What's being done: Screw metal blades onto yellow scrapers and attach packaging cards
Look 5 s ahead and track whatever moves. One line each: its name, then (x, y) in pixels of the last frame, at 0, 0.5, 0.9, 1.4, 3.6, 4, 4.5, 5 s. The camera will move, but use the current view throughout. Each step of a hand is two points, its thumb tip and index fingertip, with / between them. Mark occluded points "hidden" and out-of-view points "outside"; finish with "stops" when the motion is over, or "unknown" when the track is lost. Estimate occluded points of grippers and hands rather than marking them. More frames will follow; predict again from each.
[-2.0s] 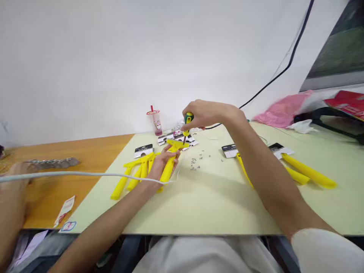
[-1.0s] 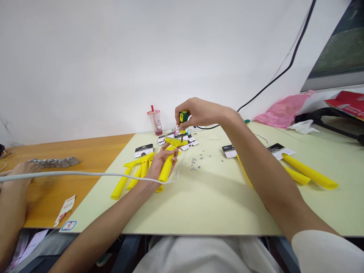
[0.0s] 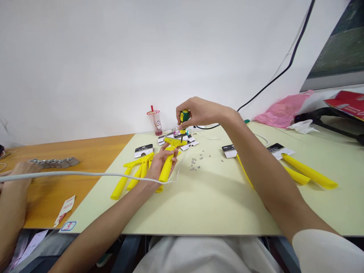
green and yellow screwdriver: (184, 123) (184, 124) (184, 123) (184, 123) hidden (198, 104) (206, 105) (203, 103)
yellow scraper: (168, 161) (168, 161) (168, 161) (168, 161) (159, 147) (162, 107) (174, 70) (162, 78)
black and white packaging card: hidden hidden hidden hidden hidden (188, 110) (195, 113) (190, 106)
left hand: (175, 153)/(169, 141) (175, 153)/(169, 142) (175, 154)/(169, 142) (175, 153)/(169, 141) (163, 142)/(158, 127) (168, 100)/(160, 84) (186, 61)/(169, 44) (169, 70)/(156, 58)

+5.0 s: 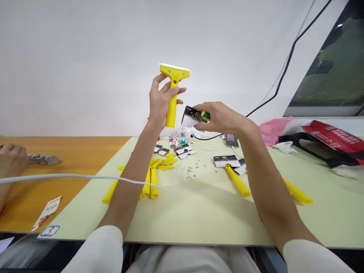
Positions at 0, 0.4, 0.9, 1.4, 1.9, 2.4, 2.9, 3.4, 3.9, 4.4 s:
green and yellow screwdriver: (205, 117) (207, 115) (201, 128) (202, 125) (199, 125) (201, 121) (204, 115) (223, 100) (224, 118) (220, 123)
yellow scraper: (173, 91) (168, 91) (175, 93) (188, 98) (188, 100) (192, 109) (188, 111) (185, 109) (186, 96) (192, 100)
black and white packaging card: (193, 118) (193, 117) (186, 132) (187, 129) (185, 127) (185, 124) (185, 115) (189, 111) (191, 102) (197, 103)
left hand: (181, 85)/(171, 74) (174, 83)/(161, 71) (181, 79)/(165, 69) (199, 94)/(186, 79) (200, 95)/(190, 83) (205, 106)/(200, 98) (199, 102)/(195, 102) (196, 101)/(192, 99) (191, 83)/(189, 86) (198, 89)/(195, 89)
right hand: (197, 126)/(194, 118) (195, 126)/(198, 121) (195, 138)/(199, 137) (196, 135)/(201, 133) (195, 133)/(201, 134) (194, 126)/(187, 126) (191, 121)/(187, 117) (199, 103)/(205, 103) (202, 108)/(203, 120) (204, 131)/(196, 123)

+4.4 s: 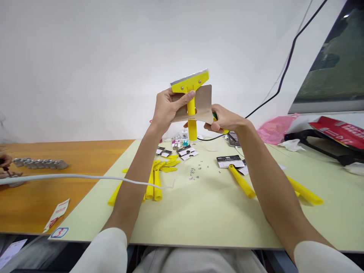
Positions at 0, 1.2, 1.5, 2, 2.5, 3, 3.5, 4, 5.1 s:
green and yellow screwdriver: (220, 124) (218, 125) (214, 105) (213, 105) (211, 108) (211, 115) (211, 124) (208, 112) (216, 118)
yellow scraper: (191, 102) (189, 96) (199, 81) (197, 84) (203, 90) (199, 95) (194, 116) (192, 107) (199, 121)
black and white packaging card: (196, 105) (196, 101) (204, 85) (198, 93) (200, 104) (197, 91) (190, 93) (189, 101) (192, 104)
right hand: (204, 133)/(197, 124) (191, 122)/(194, 117) (195, 105)/(197, 101) (202, 105)/(202, 100) (200, 107)/(202, 106) (193, 111)/(205, 111) (189, 122)/(184, 120) (188, 121)/(191, 111) (193, 126)/(199, 119)

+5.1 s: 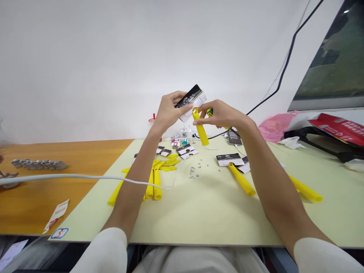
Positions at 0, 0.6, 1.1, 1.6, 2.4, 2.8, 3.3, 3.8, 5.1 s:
green and yellow screwdriver: (215, 116) (229, 126) (238, 136) (247, 139) (236, 135) (230, 133) (206, 150) (207, 156) (211, 139)
yellow scraper: (197, 120) (220, 153) (239, 163) (245, 166) (237, 174) stops
black and white packaging card: (191, 102) (212, 135) (225, 148) (233, 152) (228, 158) stops
yellow scraper: hidden hidden hidden hidden hidden (140, 183) (140, 183) (139, 182) (154, 157)
left hand: (195, 107)/(193, 97) (214, 140)/(209, 136) (215, 167)/(210, 163) (225, 175)/(224, 169) (217, 172)/(216, 171) (187, 153)/(181, 151) (151, 174)/(146, 164) (149, 171)/(149, 163) (169, 148)/(166, 139)
right hand: (193, 125)/(198, 118) (211, 137)/(216, 133) (227, 148)/(226, 143) (236, 151)/(235, 146) unknown

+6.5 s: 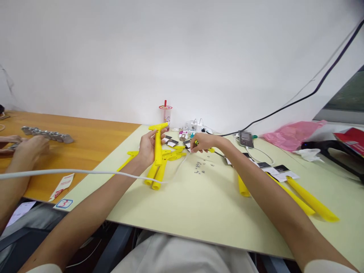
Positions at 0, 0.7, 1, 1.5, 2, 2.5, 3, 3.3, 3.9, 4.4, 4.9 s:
green and yellow screwdriver: (202, 146) (177, 143) (177, 143) (179, 141) (182, 133) (194, 125) (197, 130) (202, 130) (203, 134) (202, 136) (200, 138)
yellow scraper: (158, 143) (157, 144) (158, 145) (159, 145) (159, 146) (169, 153) (171, 157) (172, 159) (175, 164) (175, 165) (173, 167)
yellow plastic clamp plate: hidden hidden hidden (180, 146) (181, 142) (186, 134) (190, 141) (194, 142) (196, 147) (196, 150) (194, 153)
metal blade: hidden hidden hidden hidden (171, 140) (179, 126) (182, 132) (186, 134) (186, 141) stops
metal blade: hidden hidden hidden hidden hidden (195, 156) (193, 164) stops
left hand: (158, 130)/(163, 126) (158, 131)/(163, 130) (159, 133)/(165, 133) (160, 133)/(166, 133) (161, 134)/(164, 133) (173, 140)/(173, 140) (178, 144)/(175, 143) (181, 146)/(177, 145) (185, 147)/(185, 147) (190, 151)/(187, 154) (185, 146)/(184, 148)
right hand: (192, 155)/(194, 152) (172, 157)/(170, 150) (172, 157)/(172, 151) (171, 154)/(172, 148) (171, 140)/(173, 138) (176, 126)/(182, 127) (179, 135)/(185, 133) (183, 135)/(188, 133) (183, 140)/(187, 139) (182, 143)/(189, 142) (179, 145)/(186, 144)

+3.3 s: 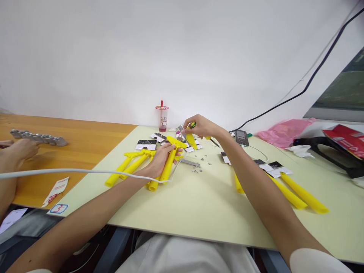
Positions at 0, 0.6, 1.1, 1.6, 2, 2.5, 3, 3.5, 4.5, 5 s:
green and yellow screwdriver: (198, 130) (200, 133) (199, 135) (197, 137) (208, 126) (194, 151) (193, 151) (196, 150) (202, 148) (206, 153)
yellow scraper: (170, 159) (173, 163) (173, 164) (171, 166) (169, 161) (166, 155) (167, 156) (166, 157) (168, 161) (169, 162)
yellow plastic clamp plate: (191, 141) (194, 146) (193, 149) (192, 153) (204, 136) (202, 159) (201, 158) (188, 157) (201, 164) (199, 167)
metal blade: (183, 134) (184, 141) (183, 142) (181, 142) (180, 139) (175, 133) (175, 135) (173, 134) (177, 139) (178, 141)
left hand: (179, 146)/(174, 145) (182, 147)/(182, 146) (188, 150)/(185, 153) (183, 146)/(182, 148) (177, 139)/(175, 144) (173, 133)/(171, 138) (175, 135)/(172, 141) (174, 134)/(172, 140) (176, 139)/(174, 144) (179, 140)/(175, 147)
right hand: (180, 135)/(185, 133) (180, 140)/(185, 139) (179, 143)/(187, 141) (177, 145)/(183, 143) (186, 128)/(190, 129) (188, 169)/(194, 163) (186, 165)/(192, 161) (171, 153)/(177, 151) (196, 165)/(193, 155) (203, 167)/(199, 162)

